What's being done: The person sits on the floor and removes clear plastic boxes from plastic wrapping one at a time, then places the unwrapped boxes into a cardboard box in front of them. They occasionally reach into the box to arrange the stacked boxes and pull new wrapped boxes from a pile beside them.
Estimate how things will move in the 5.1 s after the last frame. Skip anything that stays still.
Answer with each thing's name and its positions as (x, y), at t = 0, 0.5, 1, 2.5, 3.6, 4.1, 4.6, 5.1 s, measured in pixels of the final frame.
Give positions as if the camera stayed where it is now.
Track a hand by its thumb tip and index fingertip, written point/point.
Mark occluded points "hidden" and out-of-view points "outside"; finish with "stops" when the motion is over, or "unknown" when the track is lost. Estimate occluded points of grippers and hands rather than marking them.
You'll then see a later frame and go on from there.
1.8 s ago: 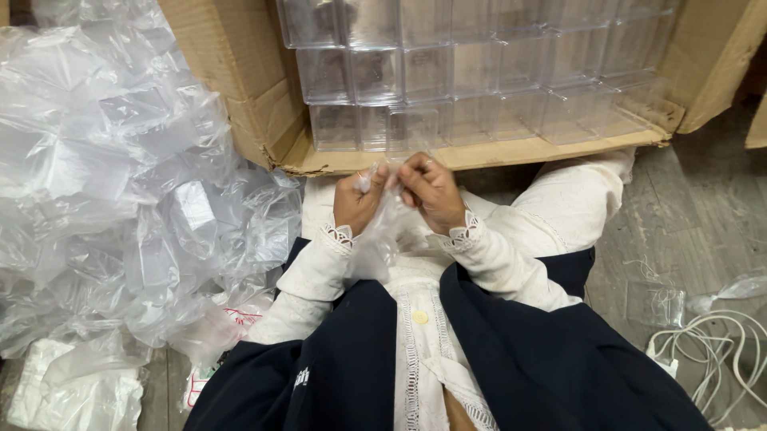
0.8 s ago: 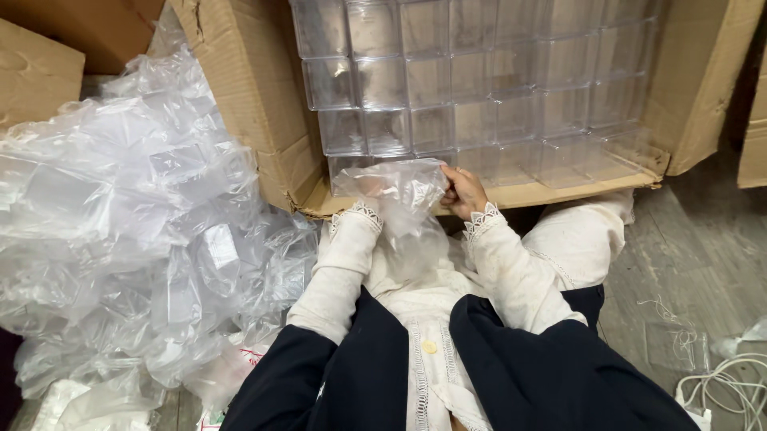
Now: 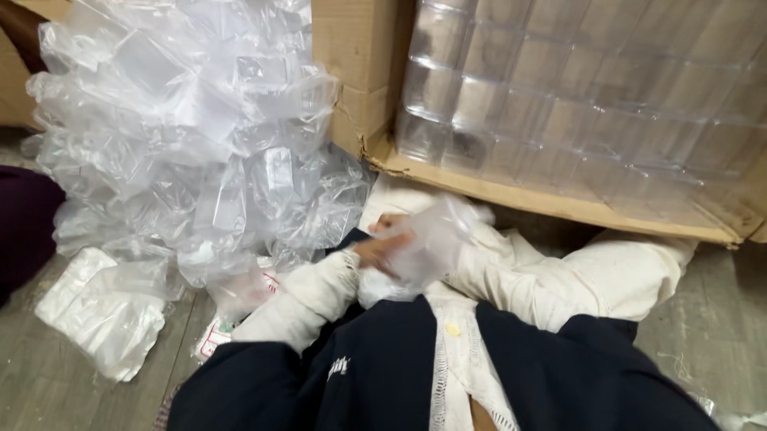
bunch of thin clear plastic bags: (381, 285) (354, 264) (321, 238) (389, 225) (538, 316) (297, 274) (413, 266) (448, 209)
clear plastic box: (452, 150) (452, 150) (452, 150) (490, 158) (473, 149) stops
left hand: (403, 264)/(396, 266) (208, 66)/(194, 76) (351, 180)/(345, 188) (427, 179)/(408, 163) outside (321, 227)/(325, 214) (430, 241)/(429, 239) (437, 144)/(454, 133)

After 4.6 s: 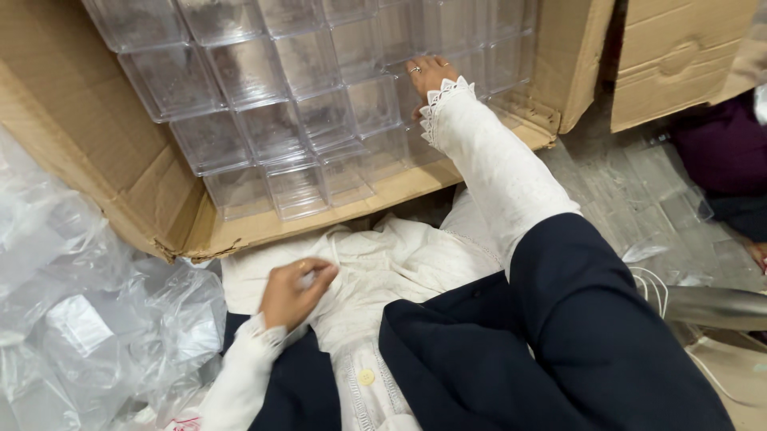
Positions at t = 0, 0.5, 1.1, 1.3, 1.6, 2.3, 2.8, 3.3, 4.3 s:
bunch of thin clear plastic bags: (324, 305) (322, 238) (316, 242) (319, 239) (318, 249) (321, 240) (307, 221) (283, 223) (257, 253)
thin clear plastic bag: hidden hidden hidden hidden hidden (343, 262) (350, 260) (333, 262) (300, 279)
left hand: (326, 271)/(324, 268) (269, 185)/(282, 159) (240, 185)/(261, 175) (279, 194)/(278, 177) (302, 199)/(297, 191) (309, 206)/(301, 190) (329, 220)/(323, 210) (311, 216)/(308, 208) (272, 237)/(273, 250)
right hand: (417, 113)/(408, 61) (336, 248)/(328, 201) (351, 191)/(354, 183) (332, 222)/(332, 201) (329, 234)/(326, 213) (337, 230)/(331, 214) (358, 203)/(357, 194) (343, 236)/(352, 206) (303, 235)/(300, 235)

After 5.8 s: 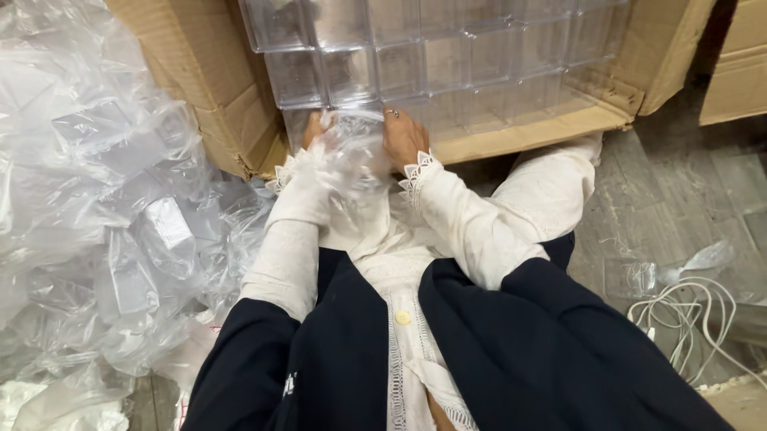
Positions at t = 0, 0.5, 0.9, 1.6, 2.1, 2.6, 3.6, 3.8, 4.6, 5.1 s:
bunch of thin clear plastic bags: (326, 123) (330, 258) (320, 305) (219, 168) (335, 176) (348, 184) (330, 161) (314, 165) (332, 186) (349, 186)
thin clear plastic bag: (356, 156) (341, 217) (370, 229) hidden hidden hidden hidden hidden hidden hidden
clear plastic box: (356, 132) (338, 218) (367, 234) hidden hidden hidden hidden hidden hidden hidden
thin clear plastic bag: hidden hidden hidden hidden hidden hidden (360, 169) (362, 198) (373, 217) (383, 217)
left hand: (342, 116)/(341, 111) (327, 229)/(325, 228) (337, 231)/(339, 241) (167, 104)/(189, 100) (290, 140)/(317, 129) (341, 159)/(347, 164) (302, 146)/(331, 125) (324, 149)/(345, 142) (353, 172)/(351, 184) (369, 176)/(373, 197)
right hand: (391, 122)/(387, 109) (351, 197)/(353, 203) (321, 200)/(323, 200) (354, 178)/(353, 160) (357, 182)/(354, 156) (380, 158)/(378, 159) (369, 215)/(376, 194) (362, 162)/(366, 158) (378, 176)/(376, 179) (392, 170)/(390, 176)

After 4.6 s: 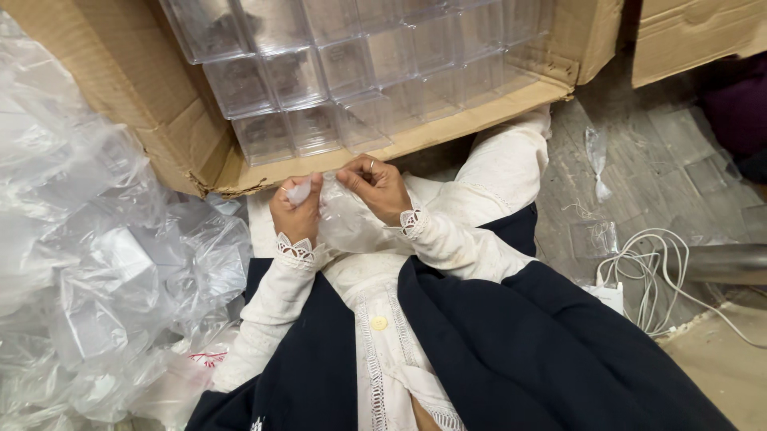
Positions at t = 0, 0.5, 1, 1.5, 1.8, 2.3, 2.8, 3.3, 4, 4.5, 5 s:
bunch of thin clear plastic bags: (298, 193) (316, 190) (299, 169) (299, 147) (264, 132) (165, 90) outside outside outside (185, 161) (235, 182)
thin clear plastic bag: (345, 218) (355, 216) (339, 199) (347, 173) (335, 217) outside hidden hidden hidden hidden hidden
clear plastic box: (363, 123) (363, 123) (363, 123) (349, 137) (342, 204) outside hidden hidden hidden hidden hidden
row of clear plastic boxes: hidden hidden hidden hidden hidden hidden outside outside outside (374, 96) (387, 115)
left hand: (317, 175)/(318, 188) (335, 178)/(342, 198) (311, 156)/(320, 149) (319, 129)/(316, 123) (329, 202)/(332, 195) outside outside outside outside (232, 152)/(176, 128) (268, 175)/(203, 159)
right hand: (343, 176)/(343, 179) (357, 168)/(356, 175) (377, 162)/(375, 147) (372, 118)/(379, 132) (357, 151)/(356, 155) (343, 205)/(348, 206) (447, 17)/outside outside unknown

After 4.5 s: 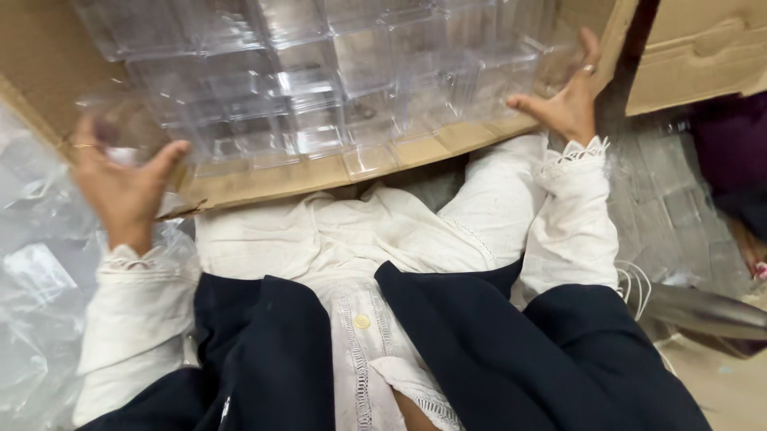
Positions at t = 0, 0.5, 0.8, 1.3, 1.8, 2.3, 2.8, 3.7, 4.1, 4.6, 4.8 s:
bunch of thin clear plastic bags: (122, 157) (186, 178) (267, 180) (286, 177) (356, 147) (253, 85) (306, 242) (297, 238) (302, 242) (342, 238) (340, 219)
row of clear plastic boxes: (342, 108) (355, 128) (371, 135) stops
clear plastic lid: (369, 159) (369, 159) (369, 159) (382, 168) (377, 136) (384, 111) (335, 197) (313, 222) (312, 218) (360, 202) (369, 185)
clear plastic box: hidden hidden (431, 114) (426, 111) (470, 184) (506, 208) (354, 255) (320, 289) (324, 273) (387, 236) (396, 243)
left hand: (181, 147)/(111, 117) (225, 171)/(148, 151) (349, 195)/(348, 162) (374, 188)/(377, 173) (389, 157)/(377, 138) (371, 82)/(365, 60) (313, 221)/(317, 151) (328, 252)/(313, 186) (317, 224)/(310, 176) (351, 164)/(376, 168) (360, 185)/(365, 151)
right hand: (511, 102)/(587, 31) (492, 104)/(530, 48) (411, 73)/(411, 67) (418, 92)/(415, 83) (482, 194)/(482, 187) (476, 217)/(512, 174) (334, 238)/(358, 169) (338, 254)/(345, 188) (327, 260)/(337, 189) (382, 245)/(389, 180) (390, 235)/(394, 175)

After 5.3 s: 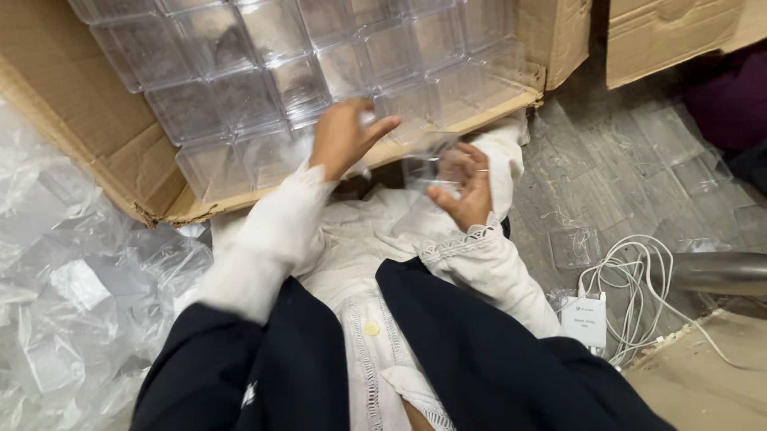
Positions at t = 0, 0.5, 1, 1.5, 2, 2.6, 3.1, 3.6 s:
bunch of thin clear plastic bags: (306, 150) (269, 127) (316, 289) (271, 269) (294, 239) (297, 238) (299, 249) (307, 229)
clear plastic box: (436, 170) (441, 160) (375, 130) (365, 132) stops
clear plastic lid: hidden (305, 113) (316, 279) (291, 241) (293, 191) (300, 185) (302, 220) (323, 214)
clear plastic box: hidden hidden (422, 114) (440, 108) (322, 186) (326, 191) (325, 215) (346, 219)
left hand: (393, 129)/(372, 111) (297, 124)/(287, 117) (288, 308)/(325, 262) (240, 233)/(282, 204) (248, 192)/(279, 154) (271, 209)/(279, 158) (280, 186)/(300, 170) (344, 241)/(321, 184)
right hand: (429, 196)/(458, 150) (429, 171)/(456, 133) (385, 133)/(398, 102) (439, 91)/(439, 79) (321, 223)/(326, 162) (318, 221)/(321, 158) (330, 246)/(312, 182) (348, 254)/(347, 195)

